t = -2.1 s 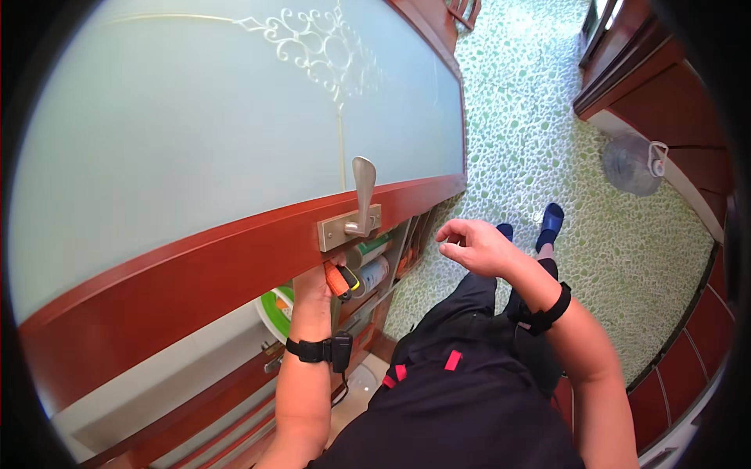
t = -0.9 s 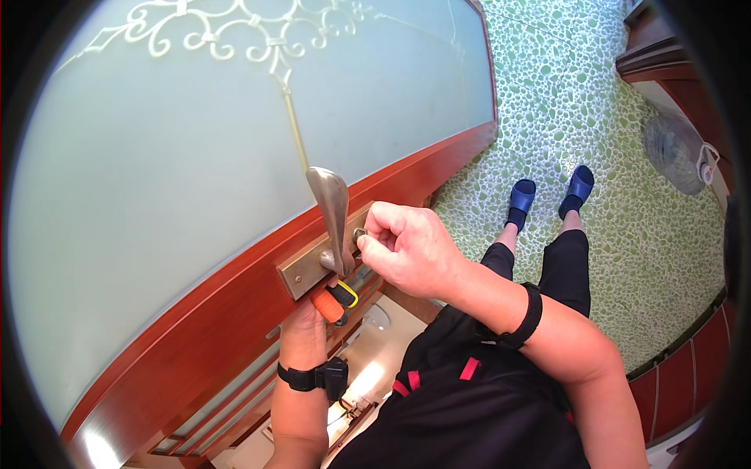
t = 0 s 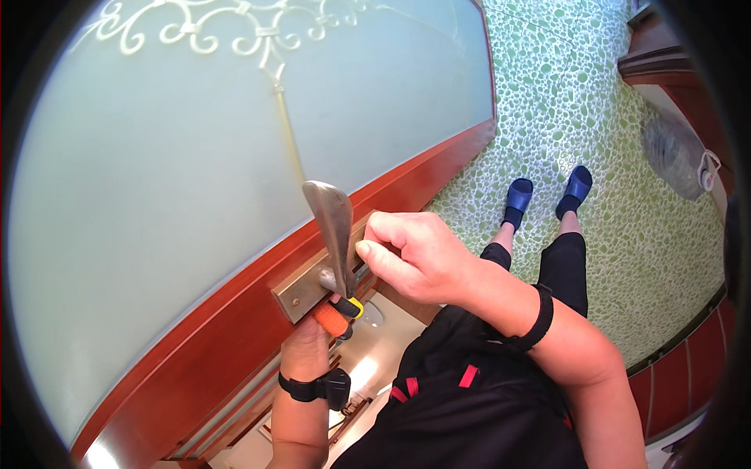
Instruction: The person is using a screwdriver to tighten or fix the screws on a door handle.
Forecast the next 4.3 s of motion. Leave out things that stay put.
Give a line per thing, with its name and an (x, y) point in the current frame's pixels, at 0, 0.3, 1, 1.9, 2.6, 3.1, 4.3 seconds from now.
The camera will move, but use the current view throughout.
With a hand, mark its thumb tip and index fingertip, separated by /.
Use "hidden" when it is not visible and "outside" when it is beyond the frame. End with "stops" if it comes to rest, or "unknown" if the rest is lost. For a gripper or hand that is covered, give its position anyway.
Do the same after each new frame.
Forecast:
red wooden door with frosted glass and metal handle: (258, 205) (248, 212) (251, 201) (691, 93) hidden hidden outside
orange-handled screwdriver: (329, 317) (337, 316) (370, 318) (534, 252) (615, 233) (649, 226) (504, 236)
black and yellow screwdriver: (347, 306) (353, 303) (386, 311) (542, 269) (621, 250) (655, 230) (526, 250)
left hand: (308, 281)/(314, 269) (320, 272)/(331, 257) (348, 258)/(369, 234) (596, 230)/(588, 168) (665, 186)/(653, 175) (687, 179)/(681, 162) (508, 172)/(513, 184)
right hand: (365, 250)/(388, 253) (374, 247)/(398, 250) (418, 258)/(415, 247) (709, 196)/(675, 211) unknown

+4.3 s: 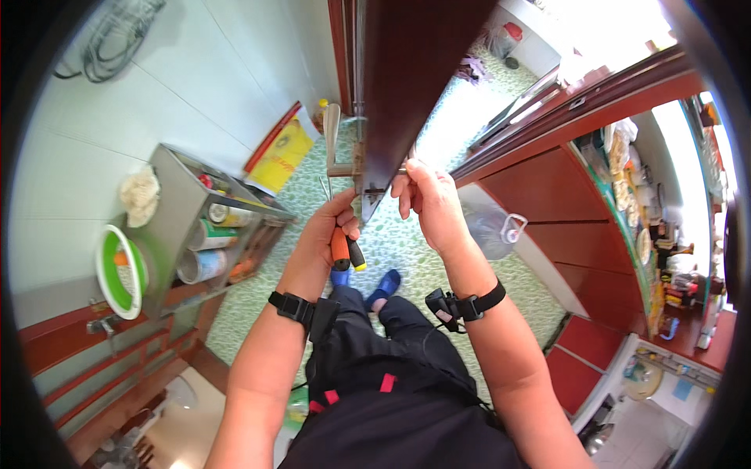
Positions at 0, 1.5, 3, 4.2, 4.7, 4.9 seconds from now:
red wooden door with frosted glass and metal handle: (397, 82) (247, 105) (203, 45) (203, 45) (229, 98) (229, 107)
orange-handled screwdriver: (337, 237) (248, 259) (285, 278) (237, 272) (265, 236) (268, 236)
black and yellow screwdriver: (352, 249) (265, 256) (304, 274) (342, 250) (365, 226) (360, 224)
left hand: (347, 191)/(348, 200) (227, 207)/(230, 219) (281, 240)/(289, 227) (247, 235)/(253, 209) (263, 205)/(251, 195) (261, 204)/(248, 195)
right hand: (412, 164)/(397, 184) (296, 196)/(286, 188) (300, 288)/(308, 275) (350, 270)/(345, 260) (382, 240)/(378, 230) (376, 238)/(371, 229)

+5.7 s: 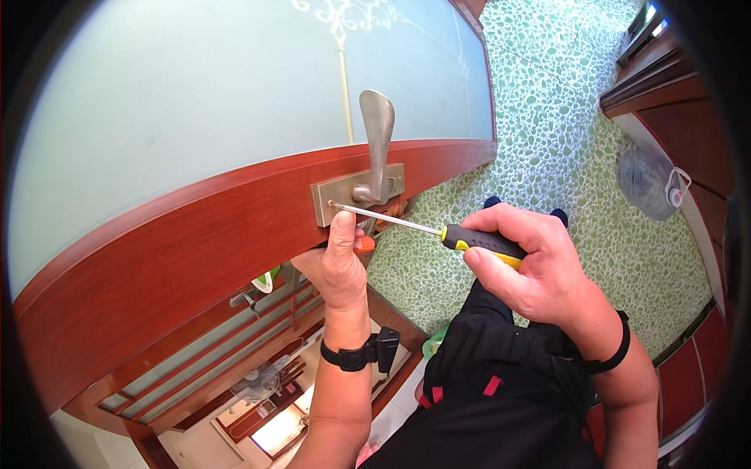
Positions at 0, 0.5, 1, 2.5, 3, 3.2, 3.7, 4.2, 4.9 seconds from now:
red wooden door with frosted glass and metal handle: (258, 152) (261, 156) (252, 165) (238, 172) (243, 166) (248, 169) (253, 165) (258, 157) (257, 154)
black and yellow screwdriver: (453, 237) (455, 239) (453, 222) (449, 230) (452, 229) (456, 240) (453, 228) (455, 226) (470, 218)
left hand: (340, 207)/(333, 199) (343, 210)/(334, 198) (341, 210)/(340, 207) (352, 205)/(341, 201) (353, 204)/(342, 202) (357, 208)/(345, 206) (359, 206)/(342, 197) (358, 206)/(345, 198) (363, 208)/(349, 195)
right hand: (470, 256)/(469, 239) (478, 255)/(483, 236) (456, 240)/(473, 241) (446, 242)/(447, 223) (463, 241)/(448, 207) (452, 252)/(470, 277) (467, 241)/(462, 195) (483, 252)/(474, 224) (503, 208)/(514, 220)

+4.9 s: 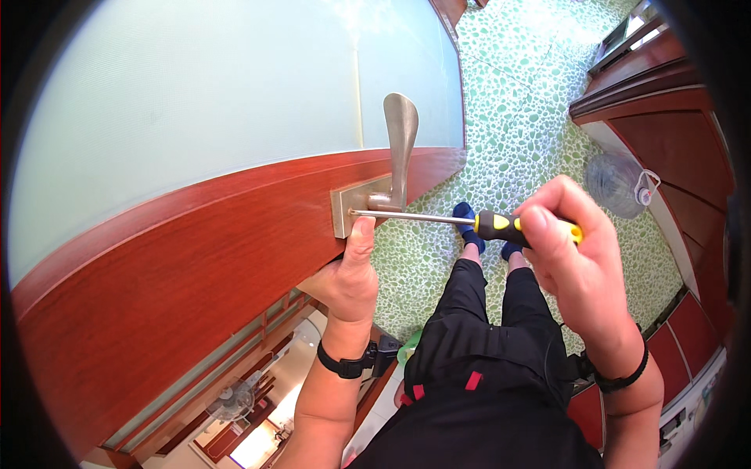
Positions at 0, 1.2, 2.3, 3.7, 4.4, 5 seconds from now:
red wooden door with frosted glass and metal handle: (258, 152) (252, 154) (253, 150) (263, 146) (257, 145) (289, 148)
black and yellow screwdriver: (485, 224) (462, 230) (461, 231) (490, 243) (490, 231) (465, 214)
left hand: (364, 216)/(347, 202) (348, 216)/(331, 206) (348, 216)/(323, 202) (339, 217)/(317, 206) (333, 208)/(311, 197) (328, 212)/(300, 199)
right hand: (521, 214)/(523, 225) (499, 267)/(516, 224) (511, 239)/(522, 207) (531, 279)/(543, 259) (521, 252)/(529, 238) (485, 232)/(491, 219)

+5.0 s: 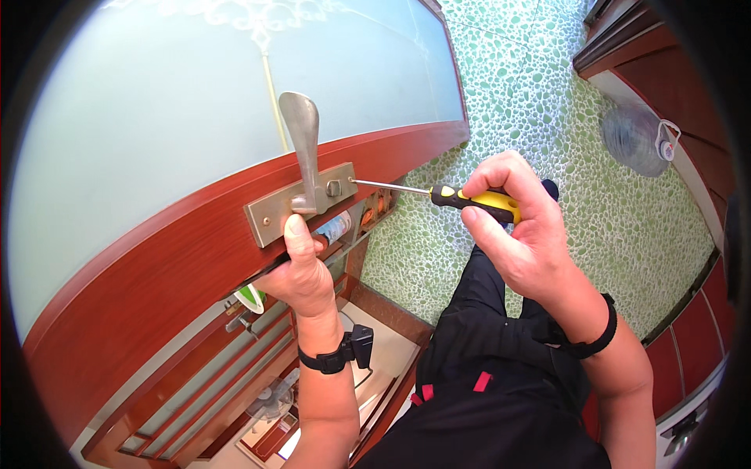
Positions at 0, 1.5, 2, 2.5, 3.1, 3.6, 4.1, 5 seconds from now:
red wooden door with frosted glass and metal handle: (246, 158) (247, 172) (242, 168) (251, 164) (250, 161) (248, 163) (246, 164) (241, 142)
black and yellow screwdriver: (444, 195) (441, 182) (434, 177) (440, 190) (435, 207) (448, 202) (449, 199) (480, 185)
left hand: (294, 215)/(270, 205) (289, 223)/(271, 211) (296, 224)/(266, 209) (292, 220)/(288, 209) (296, 225)/(285, 211) (299, 225)/(286, 205) (300, 221)/(264, 206) (299, 207)/(275, 188)
right hand: (473, 212)/(475, 196) (456, 166)/(457, 187) (450, 187)/(456, 162) (459, 201)/(453, 186) (452, 222)/(450, 207) (462, 214)/(474, 213) (443, 207)/(461, 193) (480, 198)/(479, 181)

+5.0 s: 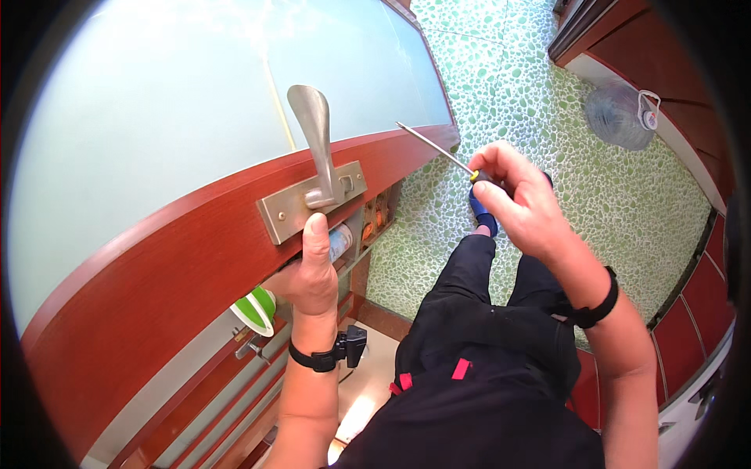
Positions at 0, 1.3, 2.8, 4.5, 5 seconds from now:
red wooden door with frosted glass and metal handle: (241, 158) (205, 157) (220, 161) (207, 160) (212, 158)
black and yellow screwdriver: (476, 177) (364, 178) (366, 175) (373, 195) (376, 196)
left hand: (303, 218)/(277, 202) (294, 240)/(262, 211) (270, 236)/(282, 214) (274, 234)/(289, 212) (276, 233)/(291, 216)
right hand: (478, 189)/(474, 174) (335, 213)/(330, 164) (339, 208)/(334, 164) (332, 218)/(330, 169) (338, 216)/(334, 163)

